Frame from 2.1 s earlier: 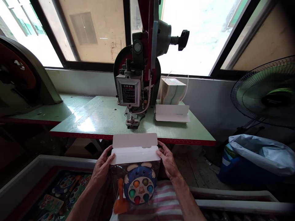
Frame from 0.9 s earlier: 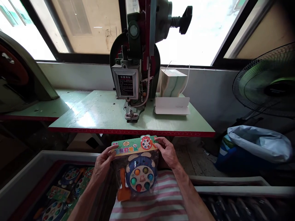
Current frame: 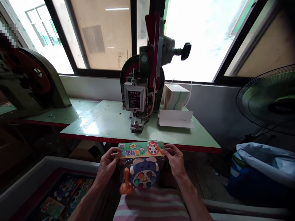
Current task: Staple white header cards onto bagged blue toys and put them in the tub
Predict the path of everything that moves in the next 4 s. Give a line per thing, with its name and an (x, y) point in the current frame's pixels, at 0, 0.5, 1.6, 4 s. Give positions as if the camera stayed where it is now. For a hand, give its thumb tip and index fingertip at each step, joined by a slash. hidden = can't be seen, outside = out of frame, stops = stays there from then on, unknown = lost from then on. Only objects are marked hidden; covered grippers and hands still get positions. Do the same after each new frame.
bagged blue toy with orange hammer: (142, 174) (144, 147) (135, 144) (108, 192)
printed header card with white back: (141, 149) (146, 122) (135, 118) (115, 153)
left hand: (122, 153)/(120, 152) (132, 120)/(127, 121) (122, 118)/(117, 119) (97, 195)/(105, 192)
right hand: (162, 149)/(164, 148) (163, 124)/(165, 123) (152, 119)/(155, 118) (133, 154)/(136, 163)

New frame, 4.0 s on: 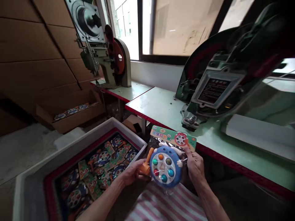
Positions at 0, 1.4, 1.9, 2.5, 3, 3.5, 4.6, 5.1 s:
bagged blue toy with orange hammer: (164, 166) (95, 188) (100, 186) hidden hidden hidden hidden hidden
printed header card with white back: (173, 138) (100, 169) (104, 169) hidden hidden hidden hidden hidden
printed header card with white back: (263, 135) (263, 135) (263, 135) (248, 131) (243, 131) (250, 132) hidden hidden
left hand: (144, 160)/(149, 162) (98, 196)/(95, 197) (153, 167)/(155, 166) (188, 165)/(187, 167) (188, 166)/(187, 168) (194, 164)/(194, 163) unknown
right hand: (184, 147)/(182, 156) (146, 161)/(145, 163) (200, 157)/(199, 153) (275, 133)/(284, 119) (279, 135)/(283, 123) outside/(294, 140) unknown

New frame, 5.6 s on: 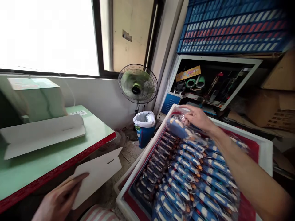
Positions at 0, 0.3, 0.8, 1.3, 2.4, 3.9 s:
printed header card with white back: (96, 174) (79, 209) outside outside outside outside
bagged blue toy with orange hammer: (181, 129) (108, 190) outside outside outside outside
left hand: (83, 184)/(89, 176) (86, 218)/(86, 196) outside outside unknown
right hand: (185, 116)/(177, 110) (132, 149)/(123, 138) (43, 183)/(57, 156) (63, 181)/(70, 169) outside (20, 208)/(31, 208)

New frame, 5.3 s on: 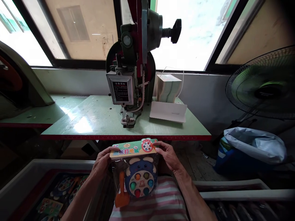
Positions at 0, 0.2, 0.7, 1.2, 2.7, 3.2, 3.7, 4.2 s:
printed header card with white back: (134, 148) (134, 147) (135, 148) (136, 147) (136, 114) (123, 113) (125, 114) (113, 116)
bagged blue toy with orange hammer: (137, 178) (137, 177) (139, 178) (139, 178) (138, 139) (125, 139) (127, 139) (115, 141)
left hand: (116, 151)/(119, 150) (113, 151)/(118, 148) (115, 153)/(119, 147) (116, 153)/(118, 150) (119, 113)/(116, 114) (107, 114)/(102, 116) (110, 117)/(112, 119) (106, 119)/(106, 122)
right hand: (155, 148)/(153, 144) (154, 147)/(153, 143) (155, 146)/(156, 144) (155, 146)/(157, 144) (153, 114)/(156, 113) (141, 112)/(144, 112) (141, 112)/(145, 112) (131, 120)/(130, 124)

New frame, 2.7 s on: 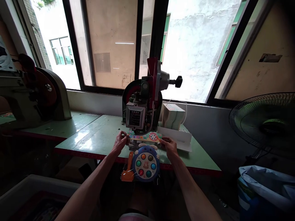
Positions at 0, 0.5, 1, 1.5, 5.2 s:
printed header card with white back: (144, 137) (133, 135) (134, 136) (124, 137) hidden
bagged blue toy with orange hammer: (143, 164) (131, 163) (133, 162) (122, 163) hidden
left hand: (129, 135)/(126, 135) (119, 135)/(114, 135) (121, 137)/(122, 140) (117, 139)/(117, 141) (116, 204)/(120, 200)
right hand: (159, 139)/(162, 138) (149, 136)/(151, 136) (149, 136)/(152, 136) (140, 143)/(138, 147) (176, 145)/(172, 144)

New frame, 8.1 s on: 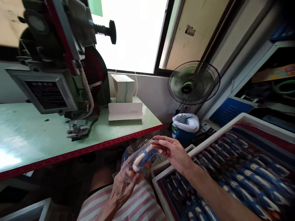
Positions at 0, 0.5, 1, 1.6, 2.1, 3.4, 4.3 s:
printed header card with white back: (129, 165) (130, 153) (120, 157) (93, 171) (93, 164) (92, 162) (90, 170)
bagged blue toy with orange hammer: (142, 160) (136, 172) (127, 178) (99, 203) (98, 204) stops
left hand: (137, 173)/(136, 158) (116, 165)/(123, 166) (101, 172)/(109, 170) (71, 185)/(77, 179) (67, 183)/(59, 171) (60, 183)/(64, 176) (54, 193)/(63, 185)
right hand: (159, 141)/(155, 138) (154, 140)/(153, 145) (147, 142)/(146, 145) (121, 156)/(119, 159) (119, 156)/(119, 159) (119, 155)/(121, 148) (116, 159)/(114, 157)

